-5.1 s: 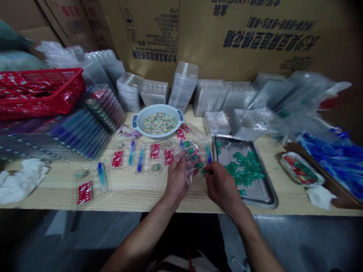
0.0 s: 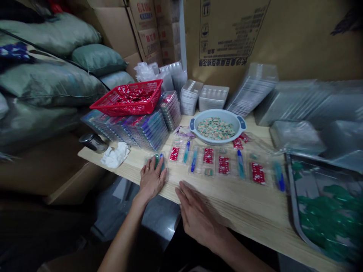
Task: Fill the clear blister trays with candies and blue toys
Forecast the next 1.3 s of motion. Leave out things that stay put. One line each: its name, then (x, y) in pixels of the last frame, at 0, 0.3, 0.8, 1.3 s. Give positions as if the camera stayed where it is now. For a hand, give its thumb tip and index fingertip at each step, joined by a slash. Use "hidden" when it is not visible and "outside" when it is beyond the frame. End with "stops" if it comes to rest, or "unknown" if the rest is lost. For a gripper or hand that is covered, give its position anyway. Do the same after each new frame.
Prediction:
clear blister tray with green candies: (157, 162) (152, 167) stops
empty clear blister tray: (180, 153) (180, 153) (181, 151) (249, 159)
left hand: (164, 171)/(162, 160) (172, 153)/(166, 148) (182, 143)/(176, 141) (254, 153)/(236, 142)
right hand: (186, 211)/(176, 190) (216, 216)/(204, 202) (251, 207)/(238, 195) (266, 177)/(258, 160)

